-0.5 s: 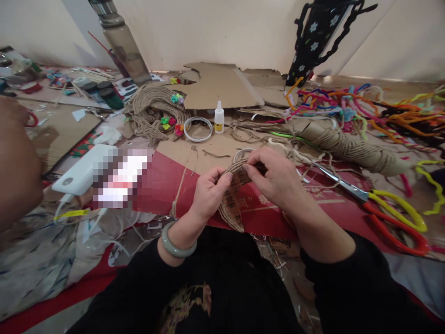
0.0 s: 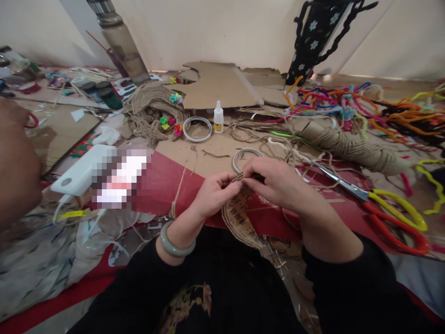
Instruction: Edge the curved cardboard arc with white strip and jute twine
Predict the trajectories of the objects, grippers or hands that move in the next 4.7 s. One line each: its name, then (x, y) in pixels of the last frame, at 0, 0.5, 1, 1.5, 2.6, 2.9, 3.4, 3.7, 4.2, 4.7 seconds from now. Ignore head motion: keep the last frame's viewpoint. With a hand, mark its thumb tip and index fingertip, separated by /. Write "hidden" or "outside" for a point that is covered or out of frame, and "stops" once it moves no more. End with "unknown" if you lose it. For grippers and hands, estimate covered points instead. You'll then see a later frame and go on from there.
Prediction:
curved cardboard arc edged with jute twine: (236, 215) (233, 206) stops
left hand: (244, 181)/(242, 185) (235, 175)/(234, 183) (233, 174)/(231, 182) (237, 175)/(235, 182) (232, 173)/(231, 180) (232, 173)/(232, 179) (233, 175)/(233, 180) (233, 176)/(233, 181) (236, 173)/(232, 182) (238, 173)/(233, 180)
right hand: (245, 178)/(249, 182) (244, 170)/(245, 172) (246, 165)/(246, 167) (248, 167)/(247, 170) (248, 166)/(243, 169) (248, 163)/(245, 167) (248, 165)/(247, 161) (248, 165)/(243, 162) (249, 158)/(240, 156) (243, 163)/(237, 166)

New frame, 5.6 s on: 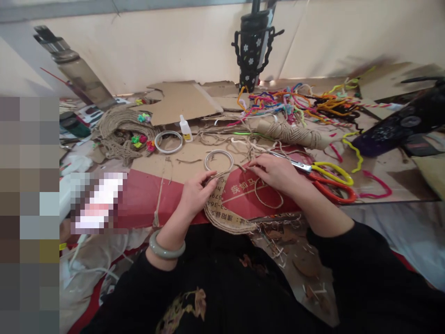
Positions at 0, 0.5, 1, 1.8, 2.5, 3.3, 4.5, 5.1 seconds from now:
short piece of jute twine: (188, 161) (188, 161) (188, 161) (193, 154) (205, 172) (214, 161) (222, 153) (223, 165)
long looped strand of jute twine: (259, 181) (263, 183) (262, 180) (245, 184) stops
left hand: (217, 180)/(217, 173) (215, 177)/(217, 174) (214, 176)/(217, 174) (213, 178)/(218, 174) (200, 171)/(201, 172) (191, 167)/(193, 173) (213, 176)/(209, 174) (219, 187)/(216, 163)
right hand: (252, 168)/(249, 167) (253, 167)/(252, 170) (246, 152)/(244, 152) (199, 153)/(199, 157) (213, 172)/(215, 176) (216, 161)/(216, 167) (226, 154)/(221, 156) (225, 164)/(223, 166)

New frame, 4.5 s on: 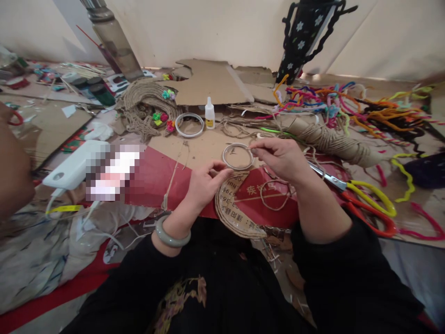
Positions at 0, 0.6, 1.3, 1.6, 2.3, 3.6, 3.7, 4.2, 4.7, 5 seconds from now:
short piece of jute twine: (248, 148) (246, 162) (244, 167) (242, 166) stops
left hand: (232, 171)/(227, 168) (234, 184)/(238, 158) (243, 171)/(244, 172) (241, 170)/(241, 170) (240, 170)/(241, 170) (242, 171)/(237, 174) (242, 171)/(237, 174) (241, 168)/(237, 173) (242, 168)/(237, 172) (239, 167)/(233, 170)
right hand: (251, 150)/(244, 151) (247, 161)/(244, 163) (245, 166)/(242, 168) (247, 161)/(243, 164) (245, 168)/(244, 171) (244, 165)/(241, 164) (243, 167)/(241, 167) (242, 167)/(244, 171) (241, 167)/(244, 170) (241, 162)/(240, 166)

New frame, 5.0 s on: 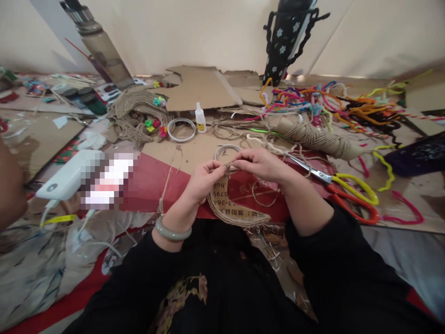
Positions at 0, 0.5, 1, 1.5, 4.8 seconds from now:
curved cardboard arc edged with jute twine: (224, 204) (224, 206) (223, 207) (221, 209) (237, 210)
scissors with red and yellow handles: (334, 183) (334, 183) (334, 187) (355, 238) hidden
left hand: (230, 167)/(224, 171) (227, 166)/(221, 168) (225, 166)/(219, 169) (222, 167)/(217, 169) (217, 168)/(217, 165)
right hand: (231, 163)/(231, 166) (324, 168)/(318, 166) (339, 197)/(334, 181) (355, 256)/(359, 228) unknown

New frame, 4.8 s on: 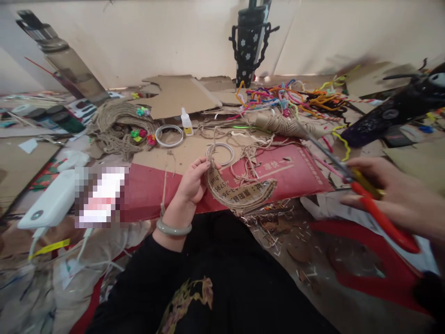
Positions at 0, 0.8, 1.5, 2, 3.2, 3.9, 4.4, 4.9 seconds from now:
curved cardboard arc edged with jute twine: (236, 198) (241, 192) (242, 198) (238, 210) (237, 209) (239, 211) (241, 210) (245, 200)
scissors with red and yellow handles: hidden (260, 185) (257, 185) (267, 188) (266, 192) (261, 189) (259, 189) (259, 184)
left hand: (212, 163)/(211, 161) (212, 162)/(210, 162) (216, 165)/(212, 165) (222, 171)/(219, 170) (223, 172)/(219, 170) (222, 172)/(219, 171) (221, 171)/(219, 171) (217, 167)/(215, 167)

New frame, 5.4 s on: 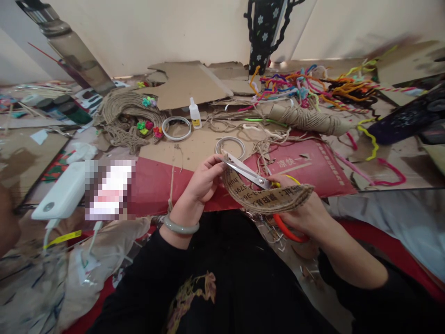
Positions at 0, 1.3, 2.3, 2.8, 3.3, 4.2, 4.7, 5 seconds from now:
curved cardboard arc edged with jute twine: (260, 199) (264, 192) (265, 189) (264, 188) (264, 187) (243, 204) (238, 195) (235, 193)
scissors with red and yellow handles: (270, 185) hidden (265, 181) (266, 181) (282, 172) (299, 157) stops
left hand: (229, 163)/(225, 161) (229, 161)/(223, 161) (227, 161)/(224, 160) (227, 162)/(225, 160) (228, 162)/(225, 160) (231, 160)/(224, 159) (228, 155)/(225, 155) (226, 154)/(223, 155)

